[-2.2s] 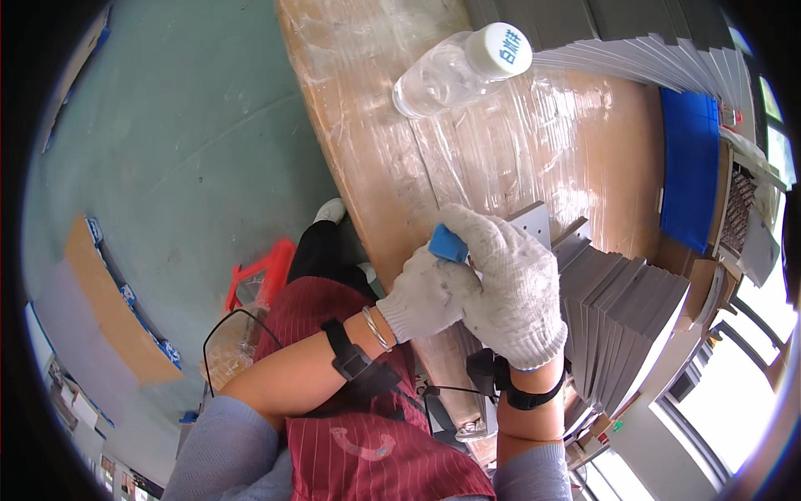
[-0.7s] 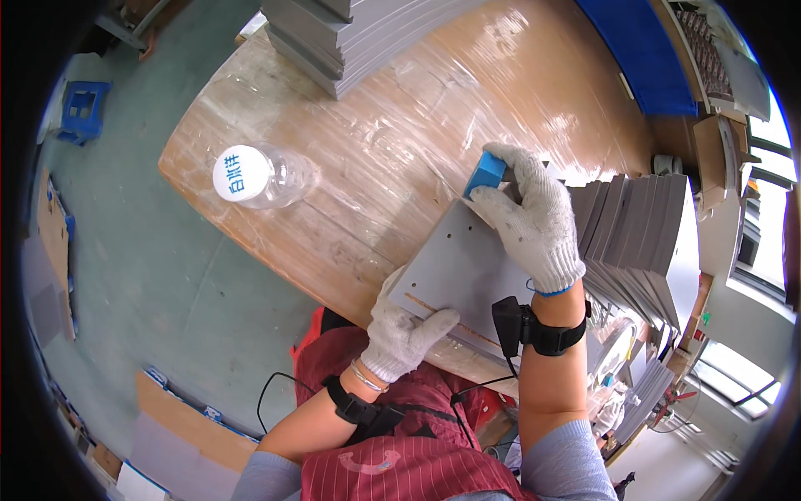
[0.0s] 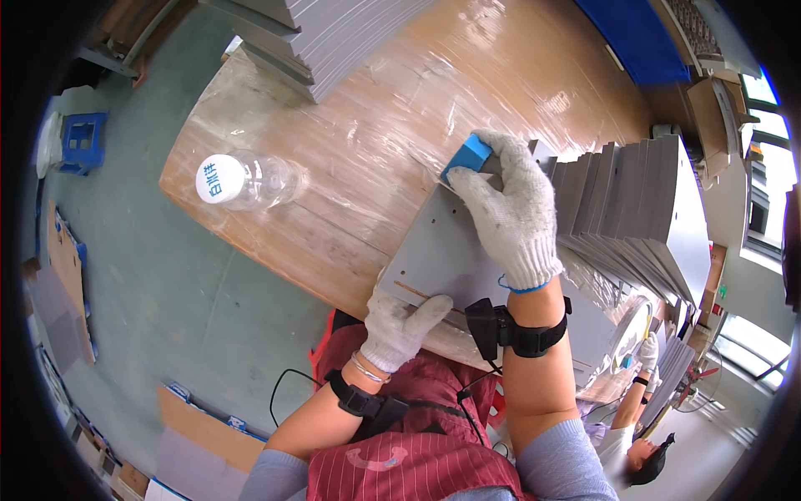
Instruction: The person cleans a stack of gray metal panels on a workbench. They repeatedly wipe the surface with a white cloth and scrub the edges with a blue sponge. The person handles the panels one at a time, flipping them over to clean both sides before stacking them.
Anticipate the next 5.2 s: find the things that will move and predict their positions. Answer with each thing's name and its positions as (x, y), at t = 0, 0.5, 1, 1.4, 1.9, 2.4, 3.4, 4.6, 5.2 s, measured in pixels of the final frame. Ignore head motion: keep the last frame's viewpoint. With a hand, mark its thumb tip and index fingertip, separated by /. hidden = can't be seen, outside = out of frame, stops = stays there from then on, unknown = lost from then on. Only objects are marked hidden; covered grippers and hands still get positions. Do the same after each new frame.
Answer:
blue sponge block: (467, 159) (545, 238) (592, 287) (617, 315) (606, 347) (620, 338) (619, 338) (585, 383) (582, 374)
gray grooved panel: (469, 266) (508, 288) (495, 298) (470, 293) (454, 286) (474, 293) (516, 312) (512, 286) (508, 277)
left hand: (440, 300)/(434, 285) (399, 278)/(374, 230) (389, 256)/(369, 218) (352, 235)/(333, 200) (350, 233)/(328, 200) (417, 246)/(413, 205) (534, 273)/(535, 243) (539, 261)/(535, 228) (541, 259)/(536, 226)
right hand: (456, 175)/(477, 143) (538, 249)/(555, 225) (584, 293)/(600, 280) (613, 320)/(623, 312) (610, 347)/(609, 345) (623, 339)/(620, 333) (617, 339)/(622, 334) (588, 385)/(589, 380) (586, 375)/(582, 370)

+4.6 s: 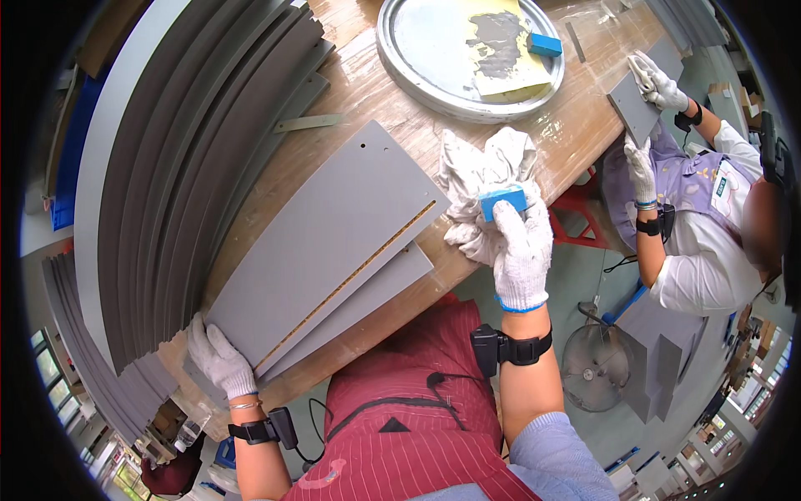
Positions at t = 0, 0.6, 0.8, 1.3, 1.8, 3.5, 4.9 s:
blue sponge block: (503, 203) (472, 209) (486, 213) (480, 212) (498, 195) (471, 213) (384, 296)
left hand: (211, 326)/(197, 316) (208, 328)/(195, 318) (209, 328)/(195, 318) (211, 329)/(197, 319) (213, 330)/(199, 320) (212, 333)/(199, 323) (230, 339)/(212, 325)
right hand: (503, 205)/(509, 183) (467, 210)/(477, 193) (469, 216)/(499, 197) (461, 222)/(493, 198) (486, 202)/(524, 178) (465, 224)/(495, 198) (392, 285)/(417, 264)

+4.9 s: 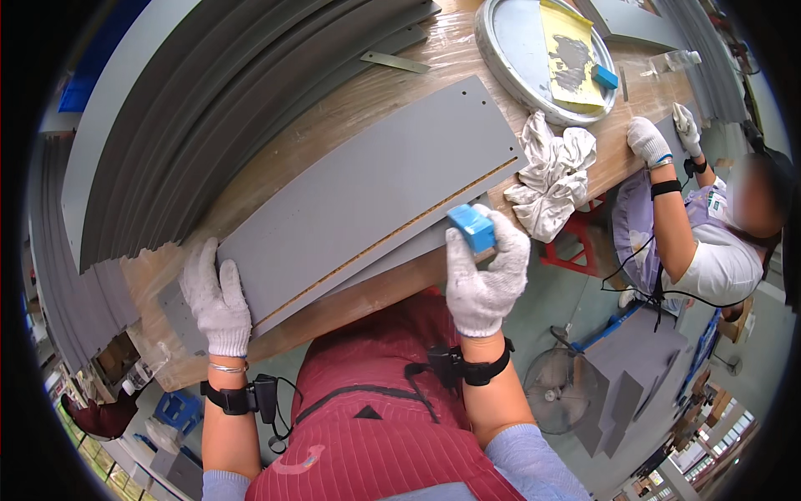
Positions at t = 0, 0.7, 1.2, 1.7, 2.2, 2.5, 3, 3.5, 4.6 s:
blue sponge block: (472, 227) (407, 268) (316, 328) (225, 387) (483, 271) (576, 102) (562, 89) stops
gray grooved panel: (369, 207) (335, 228) (280, 266) (262, 280) (347, 221) (359, 218) (350, 226) (313, 245) (302, 245)
white cloth: (552, 175) (552, 175) (552, 175) (552, 175) (552, 175) (552, 175) (548, 170) (292, 247) (403, 192)
left hand: (229, 263)/(212, 243) (185, 317)/(176, 299) (191, 318)/(181, 299) (193, 318)/(183, 296) (188, 323)/(181, 299) (194, 325)/(179, 302) (199, 317)/(180, 301) (201, 314)/(181, 300) (221, 347)/(226, 334)
right hand: (452, 233)/(489, 214) (393, 267)/(426, 257) (310, 324)/(324, 319) (242, 389)/(218, 388) (467, 271)/(509, 254) (564, 108)/(584, 92) (532, 184)/(539, 141) (317, 301)/(262, 242) (409, 162)/(427, 115)

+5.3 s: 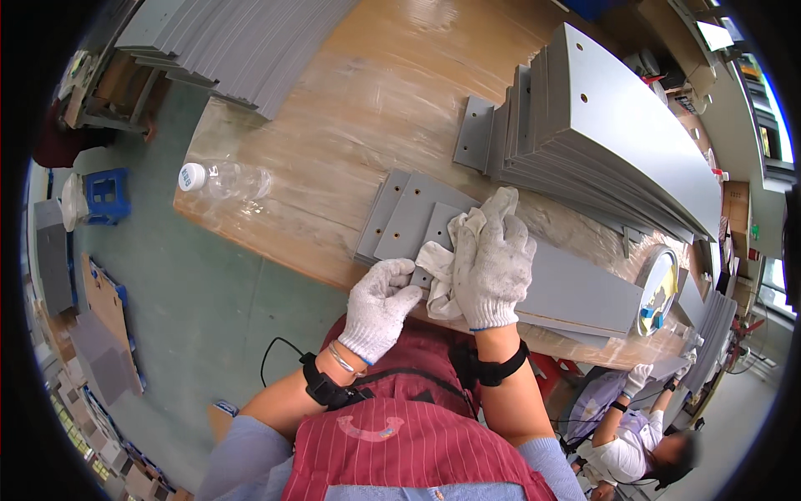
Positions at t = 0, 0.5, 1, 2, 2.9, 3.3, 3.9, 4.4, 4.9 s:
gray grooved panel: (557, 282) (488, 255) (497, 261) (498, 264) (527, 270) (537, 249) (511, 290) (497, 283) (491, 291)
white cloth: (463, 250) (348, 215) (306, 193) (562, 286) (576, 343) (575, 339) (635, 356) (623, 314) (609, 333)
left hand: (413, 291)/(409, 268) (366, 275)/(368, 249) (369, 273)/(366, 250) (343, 253)/(345, 219) (351, 308)/(388, 288) (308, 258)/(326, 204) (377, 243)/(385, 236) (361, 223)/(372, 220) (335, 200)/(354, 205)
right hand: (465, 231)/(492, 200) (359, 199)/(377, 166) (359, 172)/(357, 137) (547, 285)/(569, 270) (592, 326)/(583, 324) (594, 316)/(592, 320) (607, 348)/(622, 339) (589, 299)/(608, 289) (609, 318)/(617, 311)

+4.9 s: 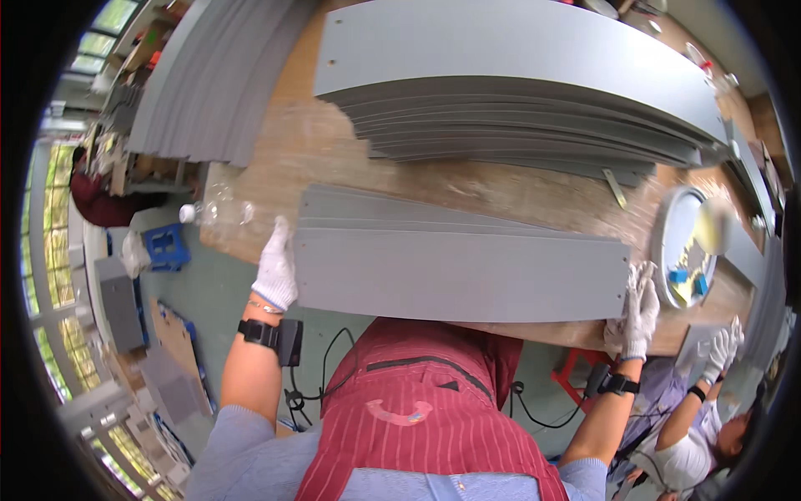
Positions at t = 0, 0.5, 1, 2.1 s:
blue sponge block: (677, 277) (677, 277) (677, 277) (328, 332)
gray grooved panel: (457, 276) (471, 274) (463, 272) (399, 286)
left hand: (279, 217)/(310, 219) (265, 216)/(300, 227) (274, 213)/(309, 222) (317, 254)/(340, 259)
right hand: (633, 290)/(645, 279) (690, 299)/(696, 295) (672, 270)/(681, 263) (371, 342)/(358, 307)

